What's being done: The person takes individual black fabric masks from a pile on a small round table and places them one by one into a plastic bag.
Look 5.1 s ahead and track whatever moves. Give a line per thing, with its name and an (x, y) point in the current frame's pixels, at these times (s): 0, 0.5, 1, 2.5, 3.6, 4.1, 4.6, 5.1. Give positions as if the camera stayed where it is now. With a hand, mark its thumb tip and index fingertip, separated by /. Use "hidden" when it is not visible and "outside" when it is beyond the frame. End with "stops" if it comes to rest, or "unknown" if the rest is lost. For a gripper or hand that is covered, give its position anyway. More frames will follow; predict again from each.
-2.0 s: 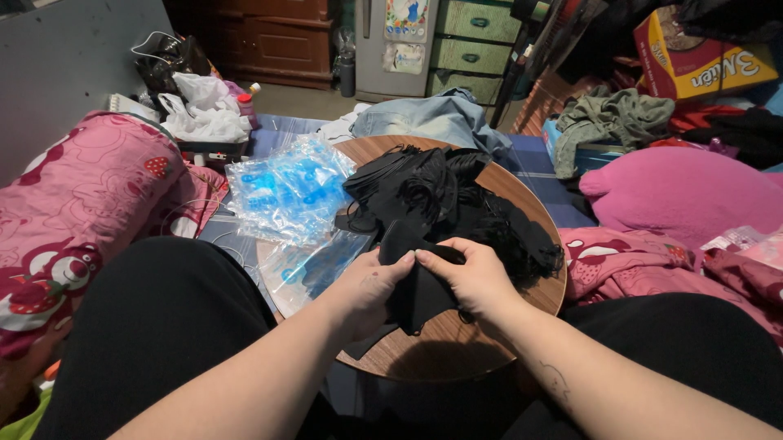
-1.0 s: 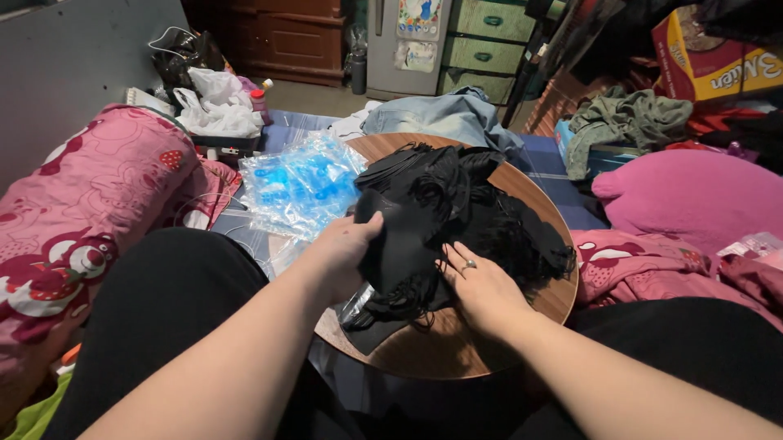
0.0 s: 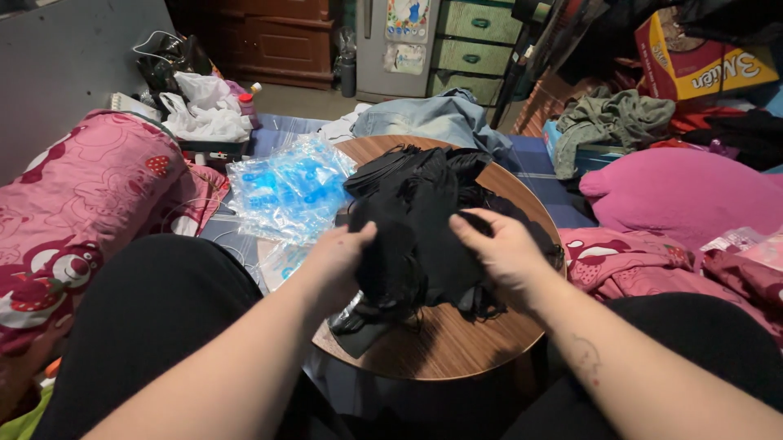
stack of black masks: (385, 254) (395, 276) (404, 267) (389, 259) (374, 256) (376, 274) (388, 269) (393, 268)
black fabric mask: (445, 251) (419, 264) (420, 274) hidden hidden hidden hidden hidden
black fabric mask: hidden hidden hidden (448, 264) (455, 238) (407, 268) (408, 267) (410, 277)
left hand: (396, 212)/(392, 228) (395, 206)/(421, 240) (426, 238)/(426, 248) (394, 226)/(386, 236) (387, 225)/(385, 238) (409, 243)/(414, 255) (378, 178)/(409, 235) (426, 234)/(419, 249)
right hand: (446, 218)/(447, 214) (420, 241)/(430, 236) (414, 245)/(424, 244) (456, 286)/(440, 256) (473, 211)/(473, 207) (416, 250)/(422, 241) stops

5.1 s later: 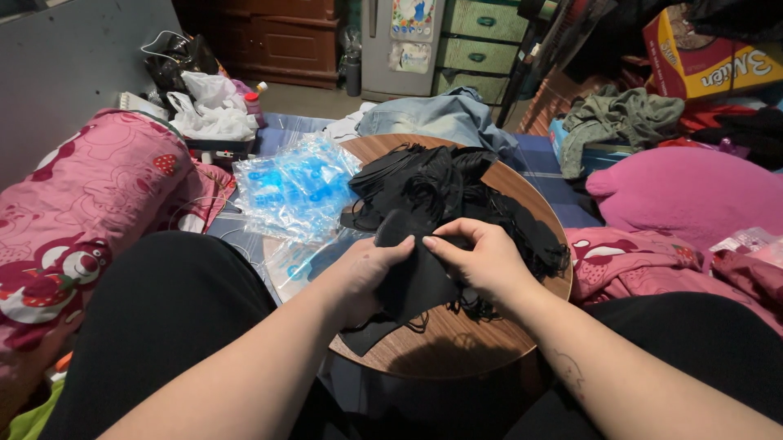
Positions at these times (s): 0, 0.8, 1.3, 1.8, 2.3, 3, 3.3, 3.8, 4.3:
stack of black masks: (399, 266) (385, 257) (390, 261) (376, 253) (389, 262) (404, 262) (404, 263) (403, 266) (396, 252)
black fabric mask: hidden (455, 264) (449, 266) (449, 254) (422, 259) (422, 271) (422, 272) (420, 275) hidden
left hand: (433, 232)/(425, 248) (373, 226)/(368, 243) (370, 230)/(361, 246) (352, 223)/(343, 238) (411, 217)/(404, 236) (430, 218)/(420, 235) (427, 226)/(420, 237) (426, 231)/(425, 247) (392, 207)/(388, 224)
right hand: (425, 246)/(430, 236) (467, 265)/(467, 254) (467, 298)/(461, 255) (465, 259)/(458, 251) (422, 231)/(430, 233) (426, 243)/(435, 246) (423, 243)/(430, 248) (426, 244)/(441, 225) (448, 236)/(451, 243)

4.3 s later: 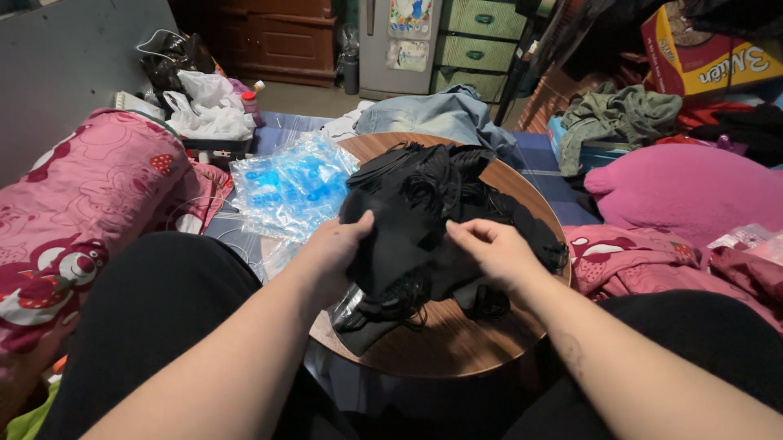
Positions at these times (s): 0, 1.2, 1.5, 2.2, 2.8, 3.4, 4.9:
stack of black masks: (394, 251) (390, 254) (389, 253) (369, 244) (355, 243) (388, 262) (410, 268)
black fabric mask: (458, 269) (458, 269) (458, 269) (446, 249) (455, 267) (425, 271) (428, 278)
left hand: (389, 205)/(386, 222) (387, 209)/(377, 229) (384, 210)/(376, 228) (362, 206)/(354, 226) (353, 207)/(342, 226) (429, 232)/(421, 254) (441, 238)/(433, 254)
right hand: (446, 234)/(449, 241) (457, 299)/(449, 287) (461, 292)/(446, 286) (464, 262)/(451, 264) (467, 236)/(455, 225) (429, 240)/(432, 230) (424, 241)/(433, 232)

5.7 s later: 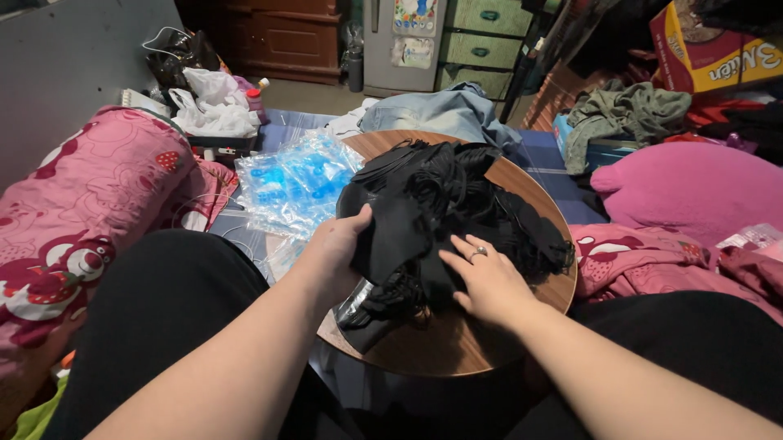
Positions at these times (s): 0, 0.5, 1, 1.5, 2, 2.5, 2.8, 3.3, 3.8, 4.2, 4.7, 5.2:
stack of black masks: (389, 238) (360, 245) (392, 265) (410, 267) (414, 267) (409, 259) (399, 239) (393, 238) (365, 238) (387, 251) (407, 270) (410, 263)
black fabric mask: (445, 269) (461, 257) (430, 260) (430, 270) (431, 275) hidden hidden hidden hidden hidden hidden hidden
black fabric mask: hidden hidden hidden hidden hidden hidden (456, 276) (456, 276) (464, 264) (423, 263) (428, 271) (427, 273)
left hand: (383, 196)/(378, 216) (367, 205)/(354, 226) (442, 234)/(428, 255) (411, 191)/(431, 243) (449, 244)/(435, 255) (427, 224)/(419, 236) (402, 201)/(392, 211) (396, 197)/(385, 209) (369, 202)/(355, 216) (422, 237)/(414, 240) (407, 195)/(427, 239) (445, 237)/(429, 245)
right hand: (459, 297)/(445, 256) (473, 228)/(469, 219) (445, 231)/(446, 224) (430, 244)/(435, 234) (428, 249)/(434, 240) (441, 241)/(448, 245) (456, 241)/(457, 242) (467, 303)/(447, 272) (466, 249)/(460, 247) (436, 242)/(429, 233) (436, 238)/(435, 234) (437, 240)/(437, 238)

